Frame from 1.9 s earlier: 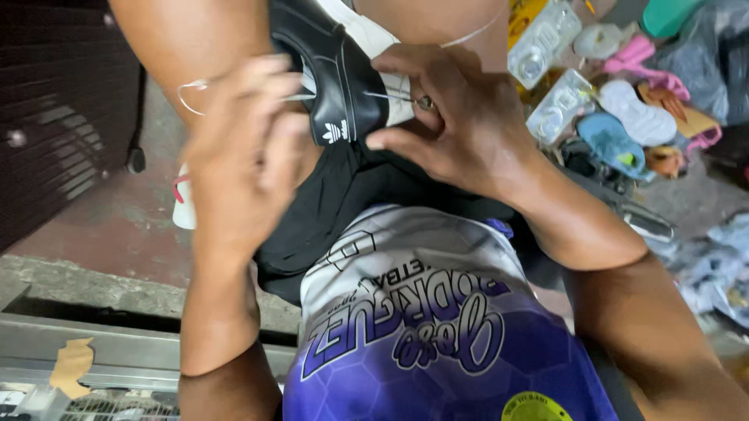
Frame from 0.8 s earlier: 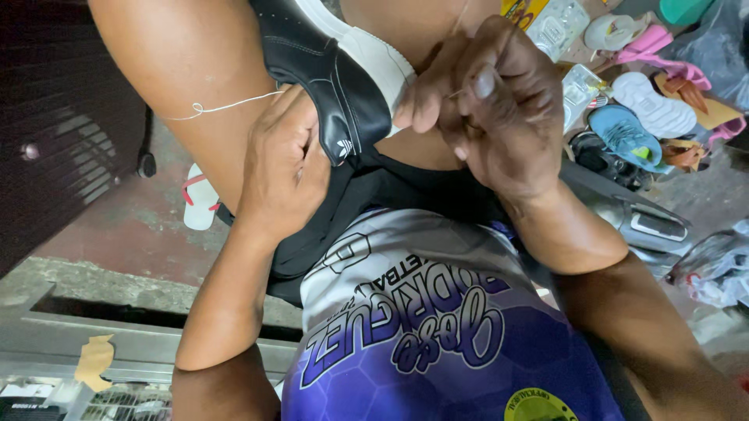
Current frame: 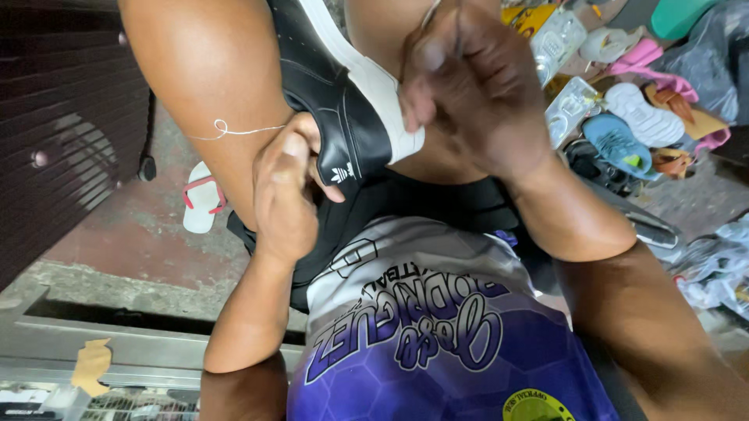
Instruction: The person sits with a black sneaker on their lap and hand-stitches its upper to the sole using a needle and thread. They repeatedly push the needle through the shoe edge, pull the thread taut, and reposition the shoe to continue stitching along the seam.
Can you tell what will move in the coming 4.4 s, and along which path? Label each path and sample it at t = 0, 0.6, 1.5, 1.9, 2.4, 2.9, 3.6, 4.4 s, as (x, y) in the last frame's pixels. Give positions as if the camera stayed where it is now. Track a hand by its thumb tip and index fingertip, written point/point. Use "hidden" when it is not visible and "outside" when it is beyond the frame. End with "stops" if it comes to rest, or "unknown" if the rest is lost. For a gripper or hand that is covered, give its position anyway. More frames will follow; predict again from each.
black sneaker with white sole: (334, 64) (331, 45) (325, 51) (324, 48) (317, 46) (318, 60) outside outside
stitching awl with wooden handle: (456, 41) (488, 161) (462, 162) (418, 124) (393, 113) (409, 119) (451, 77) hidden
white thread: (252, 130) (264, 114) (258, 120) (260, 120) (249, 118) (248, 159) (280, 142) (210, 113)
left hand: (314, 138)/(338, 146) (370, 123)/(364, 117) (368, 127)/(362, 124) (377, 128)/(363, 129) (370, 123)/(357, 132) (155, 180)/(158, 179) (208, 149)/(232, 154) (329, 73)/(329, 77)
right hand: (441, 60)/(446, 85) (465, 146)/(454, 125) (439, 142)/(420, 121) (457, 154)/(425, 118) (408, 148)/(410, 117) (420, 124)/(427, 119) (415, 81)/(413, 79) (394, 98)/(407, 82)

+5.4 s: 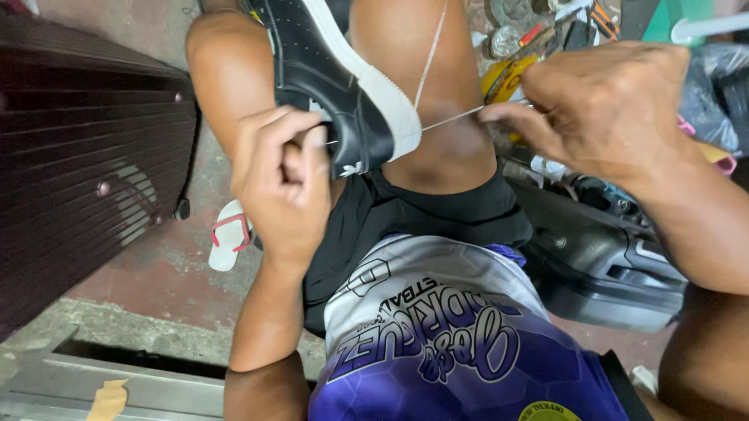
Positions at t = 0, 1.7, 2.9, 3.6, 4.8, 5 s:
black sneaker with white sole: (328, 58) (324, 66) (332, 79) (347, 79) (318, 55) (335, 86)
stitching awl with wooden handle: (515, 102) hidden (410, 137) (416, 89) (391, 106) (393, 110)
white thread: (451, 119) (285, 154) (268, 164) (303, 116) (260, 114) (299, 166)
left hand: (322, 136)/(320, 124) (414, 172)/(351, 89) (171, 167)/(172, 186) (348, 135)/(320, 157) (324, 120)/(321, 121) (257, 186)/(264, 194)
right hand: (484, 118)/(554, 111) (519, 98)/(508, 59) (373, 165)/(379, 106) (436, 111)/(433, 89) (353, 93)/(381, 111) (455, 78)/(459, 100)

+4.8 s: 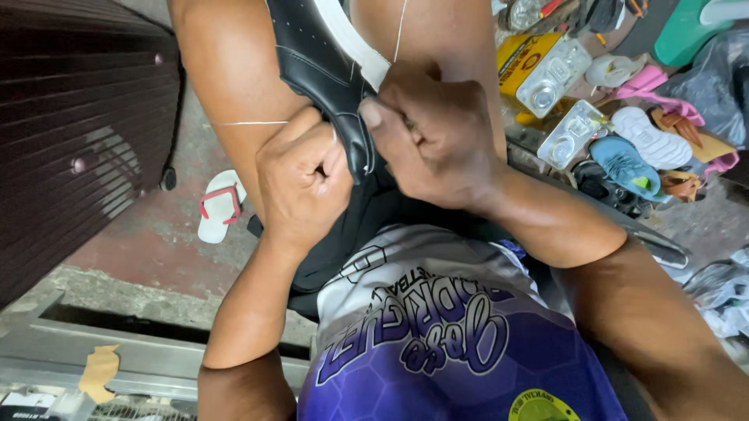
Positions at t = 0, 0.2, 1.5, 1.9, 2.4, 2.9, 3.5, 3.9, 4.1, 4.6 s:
black sneaker with white sole: (325, 53) (341, 81) (347, 84) (344, 77) (338, 76) (344, 88) (336, 67) (332, 64) (330, 67) (338, 83)
stitching awl with wooden handle: (407, 123) (409, 126) (418, 146) (417, 140) (426, 138) (435, 136) (427, 135) (424, 131) (446, 129) (509, 122)
white thread: (258, 123) (300, 179) (256, 159) (256, 159) (256, 165) (327, 184) (242, 161) (239, 157) (238, 158) (459, 130)
left hand: (329, 128)/(326, 128) (252, 192)/(260, 198) (369, 145)/(343, 144) (377, 145)/(329, 167) (373, 139)/(346, 157) (312, 198)/(289, 195) (345, 135)/(357, 137) (346, 136)/(332, 153) (344, 140)/(322, 157) (341, 135)/(344, 140)
right hand: (365, 106)/(396, 126) (481, 95)/(483, 119) (444, 155)/(422, 136) (453, 158)/(425, 134) (388, 160)/(393, 135) (426, 146)/(443, 135) (436, 147)/(449, 137) (441, 141)/(438, 127) (445, 159)/(439, 129) (479, 140)/(548, 112)

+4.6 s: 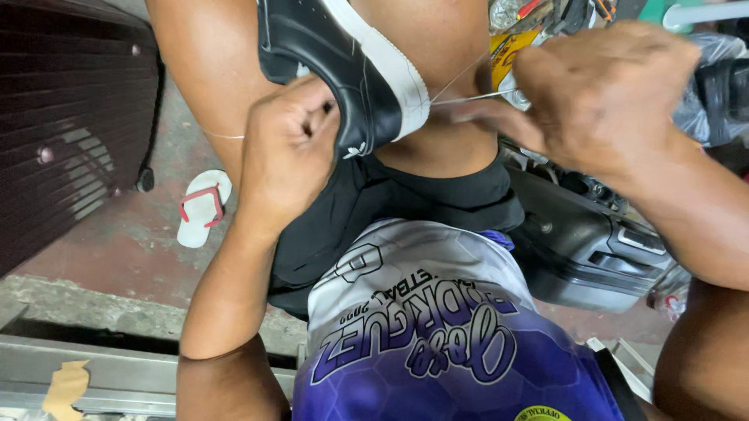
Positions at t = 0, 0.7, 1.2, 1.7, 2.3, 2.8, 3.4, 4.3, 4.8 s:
black sneaker with white sole: (334, 53) (377, 15) (355, 32) (330, 34) (344, 43) (332, 46) (344, 41) (346, 57) (341, 36)
stitching awl with wooden handle: (506, 94) (473, 139) (488, 125) (481, 121) (472, 116) (419, 110) (512, 49) (526, 123) (448, 92)
white thread: (456, 101) (467, 85) (306, 112) (273, 122) (314, 128) (229, 150) (406, 19) (461, 120) (256, 106)
left hand: (336, 108)/(340, 113) (434, 108)/(434, 92) (441, 152)/(431, 45) (436, 153)/(374, 29) (304, 124)/(291, 128) (108, 143)/(122, 201) (333, 121)/(329, 113) (331, 111)/(332, 118) (358, 124)/(360, 122)
right hand: (476, 112)/(543, 82) (461, 158)/(498, 119) (448, 145)/(454, 122) (621, 36)/(619, 13) (430, 147)/(441, 74) (372, 147)/(387, 81) (472, 72)/outside (484, 126)/(490, 132) (399, 79)/(425, 106)

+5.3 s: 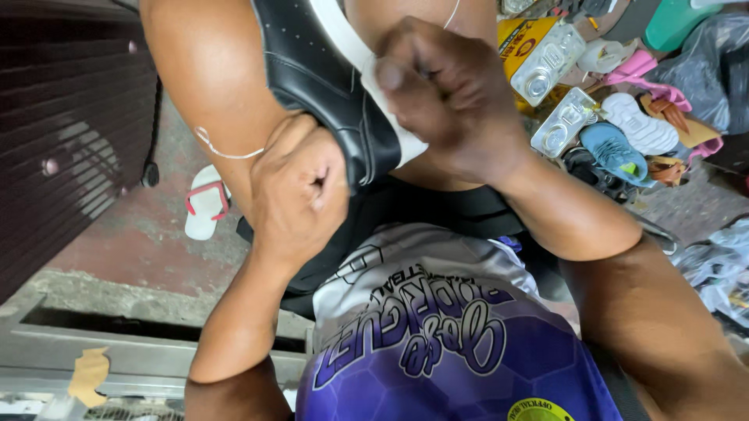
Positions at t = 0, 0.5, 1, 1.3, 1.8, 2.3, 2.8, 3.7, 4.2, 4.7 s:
black sneaker with white sole: (322, 64) (326, 78) (325, 71) (325, 71) (331, 70) (324, 63) (366, 72) (337, 69) (337, 72) (342, 79)
stitching awl with wooden handle: (424, 72) (448, 125) (467, 167) (467, 166) (419, 135) (454, 125) (489, 115) (433, 127) (471, 114) (508, 102)
white thread: (234, 156) (247, 152) (259, 144) (260, 144) (272, 144) (259, 143) (295, 167) (238, 166) (239, 166) (467, 113)
left hand: (341, 151)/(341, 153) (363, 147)/(350, 153) (366, 146)/(354, 143) (369, 147)/(358, 141) (386, 146)/(370, 148) (376, 133)/(350, 148) (257, 194)/(228, 185) (364, 136)/(363, 135) (364, 136)/(356, 146) (366, 132)/(361, 135)
right hand: (393, 72)/(411, 102) (570, 96)/(543, 98) (439, 150)/(419, 134) (440, 149)/(419, 131) (456, 165)/(428, 130) (400, 144)/(393, 121) (462, 114)/(468, 116) (441, 134)/(451, 127) (458, 159)/(450, 131) (483, 130)/(555, 102)

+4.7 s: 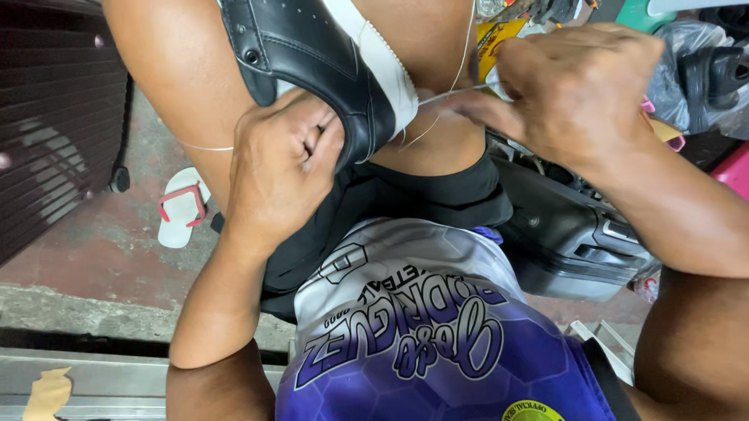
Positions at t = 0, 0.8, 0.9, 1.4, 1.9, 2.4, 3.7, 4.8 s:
black sneaker with white sole: (316, 58) (319, 24) (305, 31) (308, 47) (286, 45) (304, 58) (313, 63) (293, 29)
stitching awl with wooden handle: (482, 87) (461, 146) (419, 175) (394, 154) (472, 106) (438, 135) (431, 120) hidden
white thread: (442, 96) (439, 131) (407, 145) (272, 120) (248, 125) (293, 149) (223, 113) (222, 102)
left hand: (341, 114)/(336, 117) (374, 123)/(368, 87) (350, 125)/(344, 67) (420, 163)/(406, 52) (413, 160)/(360, 41) (294, 141)/(270, 147) (324, 136)/(296, 151) (322, 145)/(314, 157)
right hand: (459, 115)/(527, 86) (424, 188)/(434, 103) (409, 174)/(418, 127) (388, 145)/(399, 140) (499, 101)/(489, 82) (392, 181)/(408, 100) (399, 147)/(408, 74) (427, 91)/(433, 104)

